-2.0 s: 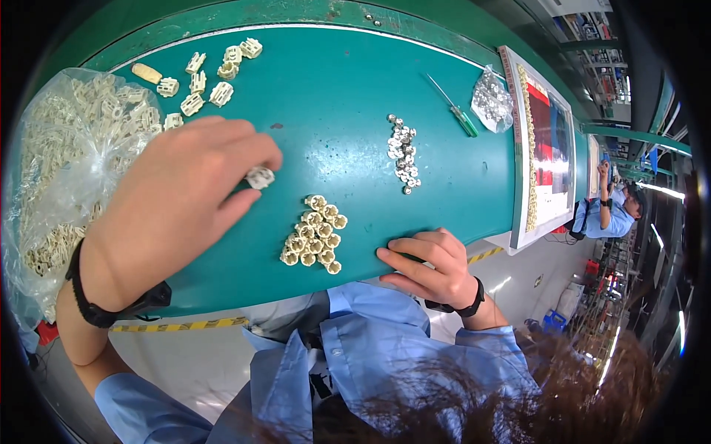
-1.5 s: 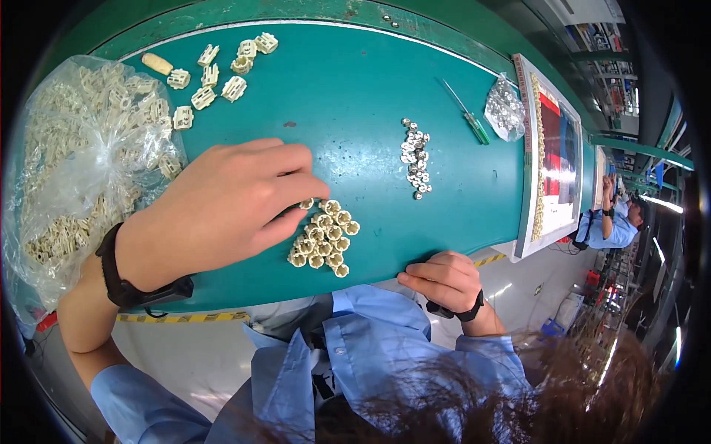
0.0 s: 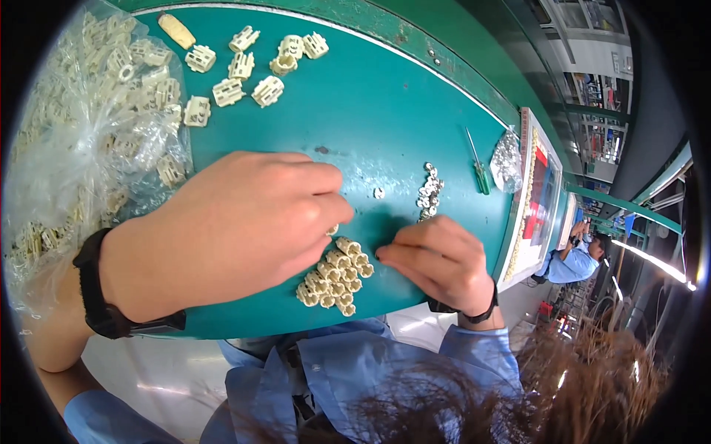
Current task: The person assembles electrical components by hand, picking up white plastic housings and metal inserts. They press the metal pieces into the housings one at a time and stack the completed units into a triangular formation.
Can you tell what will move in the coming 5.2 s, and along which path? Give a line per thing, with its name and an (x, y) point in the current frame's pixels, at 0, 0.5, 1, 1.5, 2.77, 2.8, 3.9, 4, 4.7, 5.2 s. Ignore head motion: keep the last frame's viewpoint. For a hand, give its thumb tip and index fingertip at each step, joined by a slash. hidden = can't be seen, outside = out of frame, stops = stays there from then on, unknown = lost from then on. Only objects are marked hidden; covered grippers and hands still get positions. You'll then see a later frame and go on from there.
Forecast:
white plastic housing: (332, 229) (336, 235) (332, 231) (331, 224) (335, 223) (336, 223) (330, 225) (333, 225) (325, 249) (325, 249)
white plastic housing: (268, 91) (268, 91) (268, 91) (268, 91) (268, 91) (268, 91) (268, 91) (268, 91) (268, 91) (282, 92)
small metal insert: hidden hidden hidden (372, 158) (375, 173) (375, 180) (356, 197) (368, 196) hidden hidden
left hand: (306, 236)/(325, 222) (333, 260)/(351, 248) (301, 238)/(315, 224) (303, 210)/(319, 195) (325, 224)/(328, 204) (324, 224)/(326, 204) (334, 208)/(337, 186) (338, 208)/(345, 185) (387, 75)/(447, 32) (354, 70)/(405, 36)
right hand: (385, 266)/(381, 252) (404, 333)/(407, 324) (378, 186)/(376, 174) (387, 162)/(383, 147) (379, 181)/(379, 161) (376, 191)/(376, 169) (369, 209)/(372, 186) (384, 203)/(388, 180) (488, 199)/(489, 183) (461, 205)/(462, 191)

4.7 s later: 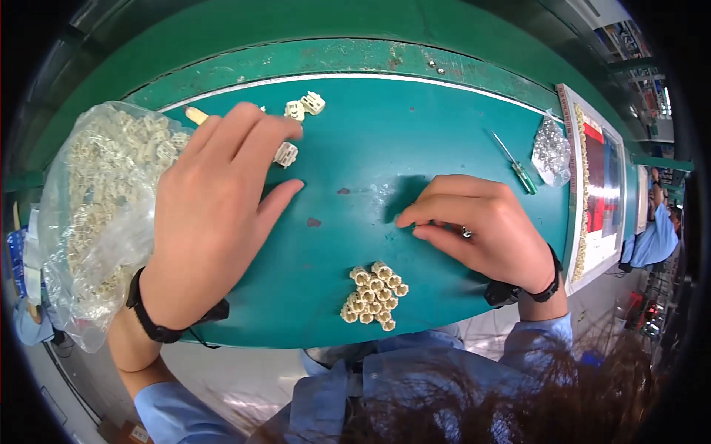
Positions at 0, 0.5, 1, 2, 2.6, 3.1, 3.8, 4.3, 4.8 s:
white plastic housing: (286, 154) (295, 157) (316, 185) (360, 246) (359, 245) (360, 246) (377, 239) (375, 229) (372, 217)
small metal insert: hidden hidden (392, 235) (355, 252) (347, 247) (354, 243) (411, 222) (454, 205) (430, 218)
left hand: (283, 189)/(298, 145) (276, 183)/(288, 153) (318, 250)/(335, 239) (331, 256)/(328, 243) (325, 254)/(320, 242) (338, 248)/(334, 233) (407, 222)/(438, 204) (413, 206)/(454, 186) (411, 218)/(427, 197)
right hand: (419, 239)/(410, 226) (397, 246)/(393, 236) (392, 239)/(389, 228) (354, 260)/(349, 245) (345, 258)/(341, 242) (364, 245)/(355, 231) (473, 204)/(476, 193) (484, 209)/(486, 195) (447, 223)/(448, 212)

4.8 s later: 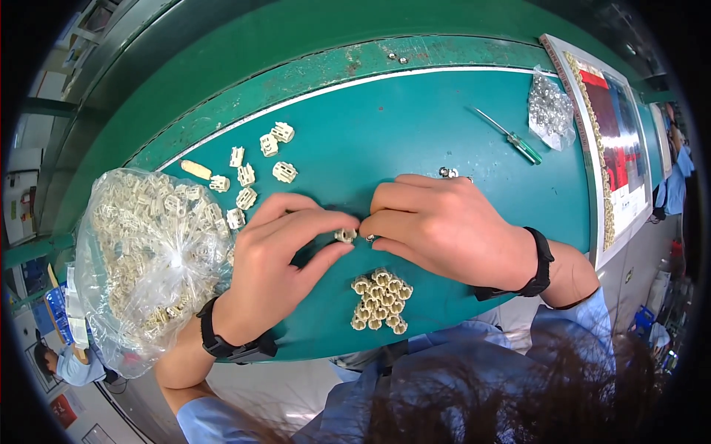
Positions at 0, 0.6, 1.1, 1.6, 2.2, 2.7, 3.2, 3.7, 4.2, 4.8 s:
white plastic housing: (345, 235) (347, 248) (353, 252) (354, 254) (359, 255) (367, 274) stops
white plastic housing: (235, 219) (235, 219) (235, 219) (235, 219) (235, 219) (235, 219) (235, 219) (251, 224) (345, 253) (351, 251)
small metal insert: (370, 238) (354, 244) (340, 245) hidden hidden hidden hidden hidden hidden hidden
small metal insert: hidden hidden hidden hidden hidden hidden hidden hidden (384, 253) (365, 250)
left hand: (341, 245)/(344, 225) (322, 261)/(319, 244) (317, 265)/(312, 250) (311, 268)/(296, 256) (316, 271)/(317, 253) (267, 281)/(274, 251) (237, 260)/(221, 225) (228, 258)/(221, 236) (322, 275)/(324, 263) (315, 267)/(318, 254)
right hand: (385, 241)/(377, 232) (366, 251)/(355, 239) (349, 253)/(335, 244) unknown

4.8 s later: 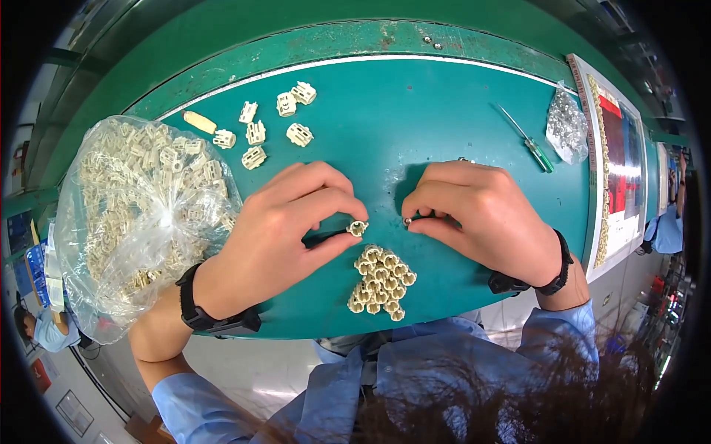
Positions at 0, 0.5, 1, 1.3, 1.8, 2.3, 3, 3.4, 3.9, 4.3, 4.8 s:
white plastic housing: (357, 228) (359, 230) (359, 229) (357, 230) (363, 229) (381, 209) (364, 214) (367, 221) stops
small metal insert: (408, 221) (388, 222) (345, 226) (340, 226) hidden hidden (421, 213) (408, 212) (363, 217) hidden hidden
left hand: (345, 234)/(356, 218) (343, 241)/(347, 222) (338, 236)/(336, 216) (335, 236)/(333, 216) (345, 234)/(355, 210) (391, 203)/(415, 184) (369, 209)/(395, 193) (367, 222)/(379, 200) (354, 225)/(353, 204) (350, 225)/(349, 205) (352, 228)/(367, 203)
right hand: (418, 229)/(413, 216) (401, 231)/(394, 217) (358, 236)/(348, 222) (354, 235)/(345, 221) (401, 197)/(396, 181) (465, 191)/(465, 178) (432, 219)/(429, 203) (417, 218)/(414, 207) (377, 224)/(371, 210) (378, 224)/(372, 208) (432, 178)/(429, 162)

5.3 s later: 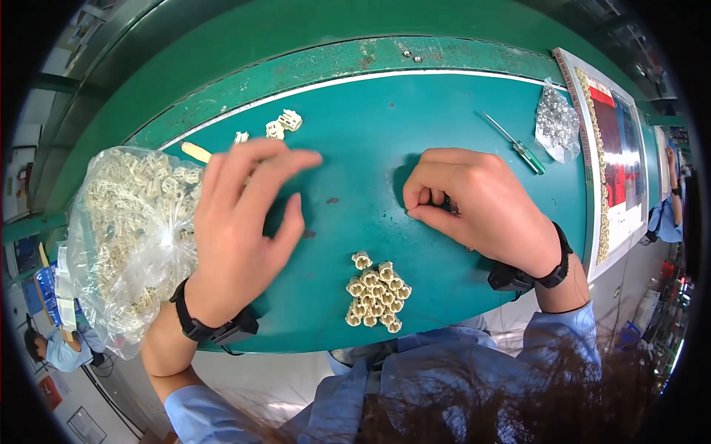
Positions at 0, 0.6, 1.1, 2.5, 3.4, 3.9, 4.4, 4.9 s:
white plastic housing: (315, 195) (353, 239) (361, 258) (360, 252) (371, 266) stops
white plastic housing: (248, 188) (248, 188) (248, 188) (248, 188) (248, 188) (248, 188) (248, 188) (326, 248)
small metal insert: (408, 212) (385, 234) (366, 237) (317, 261) hidden hidden hidden hidden
left hand: (300, 203)/(319, 174) (323, 256)/(335, 245) (321, 274)/(334, 262) (313, 267)/(304, 252) (328, 262)/(347, 252) (317, 255)/(342, 249) (221, 232)/(219, 201) (267, 275)/(268, 268)
right hand: (419, 211)/(415, 199) (395, 235)/(386, 222) (378, 243)/(370, 229) (329, 266)/(319, 253) (440, 194)/(431, 180) (439, 222)/(433, 211) (401, 243)/(390, 235) (346, 260)/(325, 244)

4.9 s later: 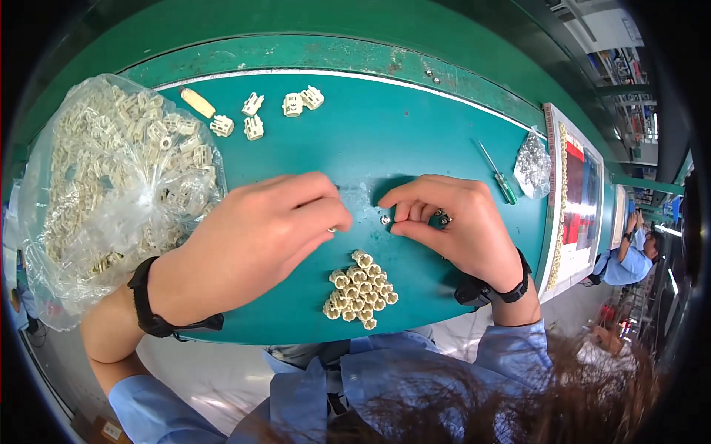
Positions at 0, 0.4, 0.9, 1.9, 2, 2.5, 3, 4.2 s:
white plastic housing: (332, 229) (333, 231) (330, 230) (333, 235) (332, 234) (340, 239) (355, 259) (355, 259)
white plastic housing: (253, 128) (253, 128) (253, 128) (253, 128) (253, 128) (253, 128) hidden (341, 233)
small metal insert: (386, 220) (386, 220) (374, 225) (335, 238) (334, 238) hidden hidden hidden
small metal insert: hidden hidden hidden hidden hidden (392, 216) hidden (383, 233)
left hand: (319, 233)/(329, 223) (316, 239)/(328, 231) (313, 244)/(332, 223) (320, 247)/(336, 206) (321, 246)/(337, 205) (317, 242)/(339, 220) (297, 167)/(307, 138) (345, 241)/(370, 213)
right hand: (399, 230)/(387, 210) (391, 225)/(380, 204) (377, 232)/(370, 218) (330, 244)/(324, 229) (330, 244)/(324, 228) (410, 215)/(405, 199) (443, 234)/(440, 224) (389, 244)/(389, 228)

